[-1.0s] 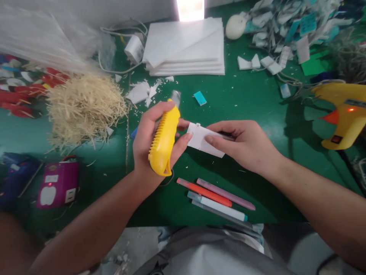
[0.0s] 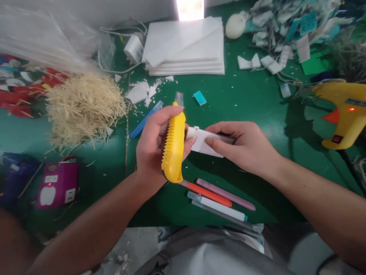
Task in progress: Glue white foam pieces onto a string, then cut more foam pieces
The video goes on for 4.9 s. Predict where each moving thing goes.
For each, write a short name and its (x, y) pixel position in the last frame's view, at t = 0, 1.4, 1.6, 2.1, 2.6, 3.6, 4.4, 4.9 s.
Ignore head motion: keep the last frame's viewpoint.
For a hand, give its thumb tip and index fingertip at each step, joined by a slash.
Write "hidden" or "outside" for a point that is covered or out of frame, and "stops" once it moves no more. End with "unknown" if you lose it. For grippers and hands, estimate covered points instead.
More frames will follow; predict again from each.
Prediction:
yellow utility knife: (174, 142) hidden (152, 151) (166, 154) (177, 153) (187, 154) (186, 152) (186, 164)
white foam rectangle: (206, 142) (209, 125) (210, 130) stops
right hand: (204, 141)/(198, 141) (215, 135)/(203, 120) (211, 135)/(205, 123) (209, 135)/(205, 122) (209, 135)/(207, 124) (207, 135)/(207, 127) stops

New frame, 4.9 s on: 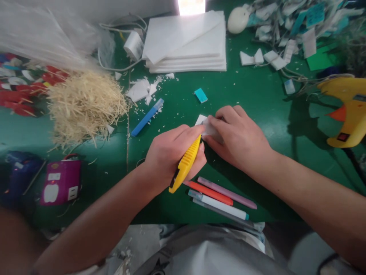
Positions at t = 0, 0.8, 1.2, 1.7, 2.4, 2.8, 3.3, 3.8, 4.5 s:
yellow utility knife: (186, 162) (170, 178) (176, 163) (179, 159) (181, 156) (172, 150) (176, 155) (181, 156) (184, 157)
narrow white foam strip: hidden (198, 123) (199, 126) (197, 118) (193, 117) (184, 112) stops
left hand: (197, 143)/(210, 134) (186, 153)/(203, 143) (194, 147)/(205, 130) (193, 144)/(197, 128) (196, 144)/(202, 129) (188, 137)/(193, 120) (193, 142)/(200, 125) (198, 144)/(204, 128) (199, 144)/(207, 127)
right hand: (207, 134)/(207, 127) (208, 135)/(208, 126) (210, 135)/(207, 126) (216, 134)/(210, 125) (217, 136)/(205, 106) (220, 137)/(210, 112) (215, 136)/(207, 123) (211, 136)/(205, 131) (209, 135)/(205, 130)

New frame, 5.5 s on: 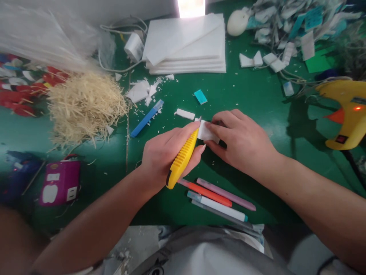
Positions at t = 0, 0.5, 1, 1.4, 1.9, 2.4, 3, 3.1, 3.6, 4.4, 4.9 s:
yellow utility knife: (184, 157) (184, 156) (185, 156) (186, 156) (187, 158) (186, 164) (182, 175) (182, 177) (179, 182) (182, 154) (185, 156)
left hand: (198, 144)/(203, 127) (201, 144)/(204, 127) (200, 145)/(204, 128) (200, 143)/(205, 128) (199, 145)/(209, 131) (197, 148)/(204, 133) (194, 155)/(209, 143) (194, 156)/(208, 145) (191, 158)/(202, 148) (198, 142)/(201, 126) (200, 143)/(206, 128)

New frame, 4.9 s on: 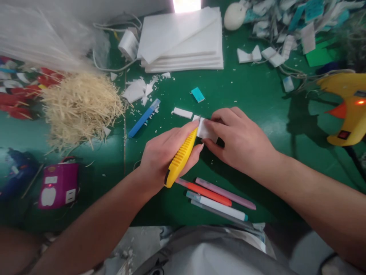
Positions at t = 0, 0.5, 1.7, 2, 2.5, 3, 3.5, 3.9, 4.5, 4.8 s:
yellow utility knife: (182, 156) (188, 157) (180, 190) (175, 192) (182, 158) (185, 158) (180, 178) (168, 182) (178, 162) (174, 163)
left hand: (197, 142)/(203, 127) (199, 141)/(211, 126) (192, 161)/(201, 149) (188, 160)/(202, 149) (199, 145)/(209, 126) (199, 143)/(205, 128) (193, 153)/(200, 143) (186, 153)/(199, 141) (193, 144)/(199, 130) (191, 145)/(203, 129)
right hand: (206, 136)/(205, 131) (206, 136)/(203, 131) (207, 135)/(205, 133) (207, 136)/(204, 133) (207, 137)/(205, 130) (207, 135)/(205, 129) (208, 135)/(206, 131) (209, 136)/(205, 128) (211, 136)/(201, 117) (214, 137)/(201, 114)

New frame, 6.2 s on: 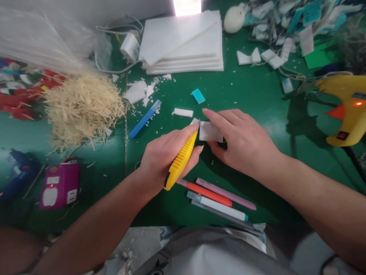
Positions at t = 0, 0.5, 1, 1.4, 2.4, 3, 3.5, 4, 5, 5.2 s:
yellow utility knife: (181, 158) (175, 156) (176, 159) (177, 159) (177, 163) (180, 159) (176, 157) (169, 153) (180, 155) (181, 155)
white foam rectangle: (211, 131) (210, 131) (210, 132) (209, 127) (203, 131) stops
short white foam strip: (194, 122) (188, 127) (188, 120) stops
left hand: (196, 144)/(204, 130) (189, 140)/(193, 125) (196, 144)/(200, 128) (197, 146)/(201, 129) (197, 147)/(203, 129) (198, 145)/(206, 126) (194, 143)/(197, 125) (188, 139)/(193, 118) (197, 142)/(200, 126) (197, 143)/(200, 126)
right hand: (214, 137)/(202, 113) (213, 138)/(203, 113) (225, 142)/(223, 141) (214, 135)/(215, 128) (208, 139)/(199, 130) (208, 139)/(201, 130) (209, 137)/(202, 129) stops

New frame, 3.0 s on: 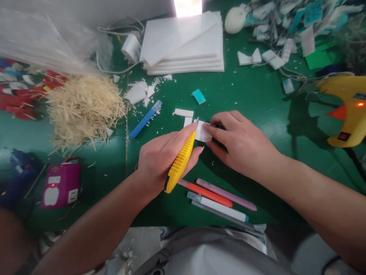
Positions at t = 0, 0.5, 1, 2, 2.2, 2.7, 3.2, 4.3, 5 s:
yellow utility knife: (181, 160) (177, 157) (170, 153) (181, 155) (182, 155) (182, 155) (186, 157) (185, 164) (183, 175)
left hand: (198, 145)/(206, 126) (195, 143)/(197, 125) (188, 139)/(194, 119) (197, 142)/(200, 126) (198, 143)/(201, 127) (198, 142)/(202, 125) (201, 144)/(211, 123) (197, 147)/(204, 131) (195, 153)/(215, 137)

